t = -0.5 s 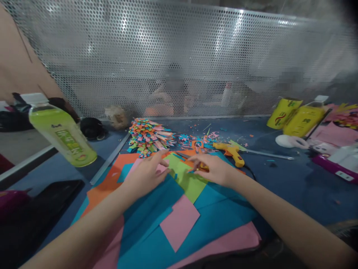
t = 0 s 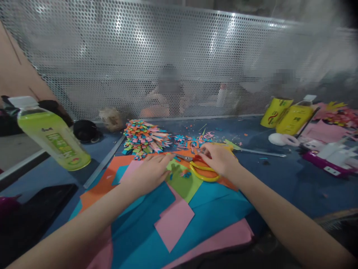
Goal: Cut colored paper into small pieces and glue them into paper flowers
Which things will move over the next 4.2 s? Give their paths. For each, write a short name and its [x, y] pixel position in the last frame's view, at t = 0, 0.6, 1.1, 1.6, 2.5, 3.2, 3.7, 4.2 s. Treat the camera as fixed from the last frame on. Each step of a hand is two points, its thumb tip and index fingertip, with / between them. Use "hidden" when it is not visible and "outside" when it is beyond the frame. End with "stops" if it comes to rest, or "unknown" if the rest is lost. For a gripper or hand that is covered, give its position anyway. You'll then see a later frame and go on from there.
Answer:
yellow hot glue gun: [229, 148] [227, 147] [232, 128] [222, 132] [224, 150] stops
scissors with red and yellow handles: [199, 167] [199, 167] [199, 167] [199, 167] [199, 165] [200, 152] [199, 152] [195, 165]
small blue paper strip: hidden hidden hidden hidden hidden hidden [164, 157] [156, 145]
left hand: [167, 168]/[174, 157] [171, 154]/[177, 148] [166, 161]/[174, 149] [167, 165]/[174, 149] [166, 168]/[176, 153] [164, 172]/[175, 154] [167, 160]/[163, 145] [156, 149]/[150, 140]
right hand: [201, 154]/[200, 152] [215, 149]/[226, 149] [226, 133]/[231, 134] [217, 136]/[223, 136] [208, 171]/[204, 164] [202, 158]/[204, 151] [200, 160]/[201, 152] [191, 176]/[196, 159]

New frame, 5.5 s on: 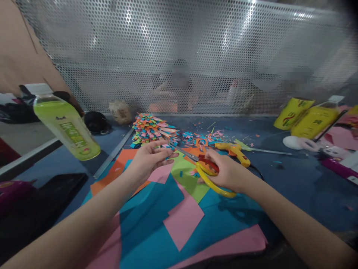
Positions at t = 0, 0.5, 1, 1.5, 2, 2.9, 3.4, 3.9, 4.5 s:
yellow hot glue gun: [235, 150] [235, 150] [235, 150] [235, 150] [223, 145] [231, 143] [222, 147] [232, 138] [209, 133]
small blue paper strip: [170, 146] [173, 151] [172, 151] [174, 153] [175, 155] [176, 153] [178, 154] [173, 151] [178, 152]
left hand: [173, 151]/[169, 141] [171, 151]/[168, 144] [174, 157]/[169, 149] [166, 156]/[167, 148] [176, 156]/[175, 147] [178, 154]/[175, 150] [177, 157]/[174, 151] [174, 153]/[171, 155] [175, 156]/[175, 158]
right hand: [200, 177]/[205, 165] [203, 168]/[210, 162] [208, 166]/[215, 159] [217, 151]/[221, 152] [216, 149]/[217, 148] [201, 139]/[201, 137] [218, 135]/[223, 136] [231, 141]/[235, 143] [213, 143]/[219, 138]

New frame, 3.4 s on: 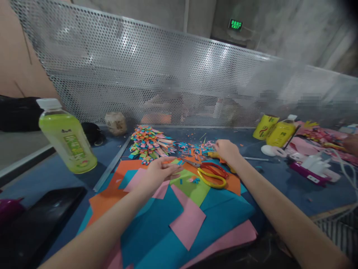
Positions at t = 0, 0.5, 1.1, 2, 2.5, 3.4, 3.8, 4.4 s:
yellow hot glue gun: [216, 155] [224, 148] [207, 143] [206, 144] [206, 144] [221, 145] [222, 154] [227, 159]
left hand: [181, 166]/[176, 160] [176, 162]/[174, 164] [177, 164]/[178, 166] [179, 164]/[178, 167] [179, 165]/[179, 168] [182, 165]/[179, 168] [183, 164]/[179, 166] [179, 170]/[176, 173]
right hand: [212, 146]/[215, 146] [222, 151]/[226, 152] [210, 152]/[214, 147] [211, 151]/[213, 148] [212, 151]/[212, 148] [219, 150]/[225, 148] [217, 153]/[224, 153] [195, 181]/[192, 178]

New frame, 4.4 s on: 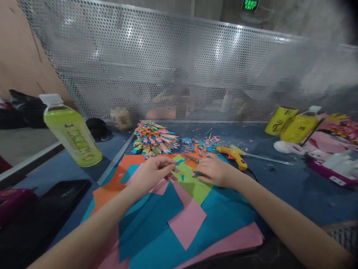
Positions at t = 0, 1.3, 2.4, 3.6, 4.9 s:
small multicolored paper flower: [196, 175] [195, 166] [194, 170] stops
small blue paper strip: [180, 162] [183, 167] [181, 165] [185, 169] [187, 176]
left hand: [179, 166]/[177, 169] [182, 170]/[182, 174] [183, 166]/[184, 169] [186, 168]/[186, 174] [180, 162]/[189, 169]
right hand: [197, 178]/[194, 174] [197, 168]/[197, 163] [193, 175]/[196, 165] [193, 174]/[196, 164] [198, 173]/[201, 170]

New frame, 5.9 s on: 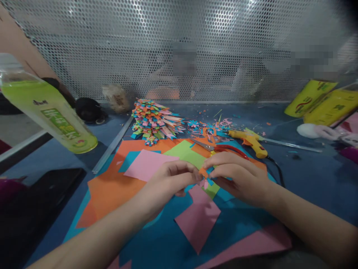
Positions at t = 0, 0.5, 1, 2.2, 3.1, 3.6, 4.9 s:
yellow hot glue gun: [250, 140] [250, 140] [250, 140] [250, 140] [250, 140] [250, 140] [237, 123]
small multicolored paper flower: [204, 176] [205, 168] [204, 163] [202, 165] [200, 160] [200, 169] [189, 157]
small blue paper strip: [193, 169] [192, 169] [193, 157] [188, 161] [189, 174] [190, 183] [187, 173]
left hand: [201, 175]/[200, 182] [192, 153]/[199, 183] [196, 160]/[194, 149] [199, 162]/[194, 155] [197, 152]/[193, 145] [199, 162]/[201, 158] [188, 155]/[182, 153]
right hand: [213, 178]/[208, 180] [206, 171]/[210, 166] [200, 170]/[209, 162] [200, 171]/[208, 161] [203, 167]/[206, 152] [210, 167]/[204, 167] [234, 134]/[248, 128]

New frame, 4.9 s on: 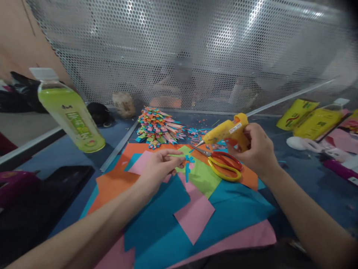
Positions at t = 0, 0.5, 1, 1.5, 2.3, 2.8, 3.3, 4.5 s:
yellow hot glue gun: [230, 132] [221, 144] [219, 145] [218, 146] [219, 145] [221, 140] [232, 144] [241, 146]
small multicolored paper flower: [189, 160] [186, 159] [186, 159] [185, 160] [185, 160] [184, 156] [188, 156] [201, 161]
left hand: [188, 157]/[183, 156] [185, 156]/[180, 155] [184, 155]/[179, 155] [185, 157]/[180, 156] [185, 155]/[179, 156] [182, 153]/[176, 154] [186, 152]/[181, 153] [189, 170]/[200, 156]
right hand: [228, 142]/[240, 137] [224, 152]/[233, 153] [224, 153]/[232, 155] [223, 153]/[229, 156] [223, 152]/[231, 155] [225, 148]/[234, 149] [230, 144]/[236, 140] [204, 167]/[203, 169]

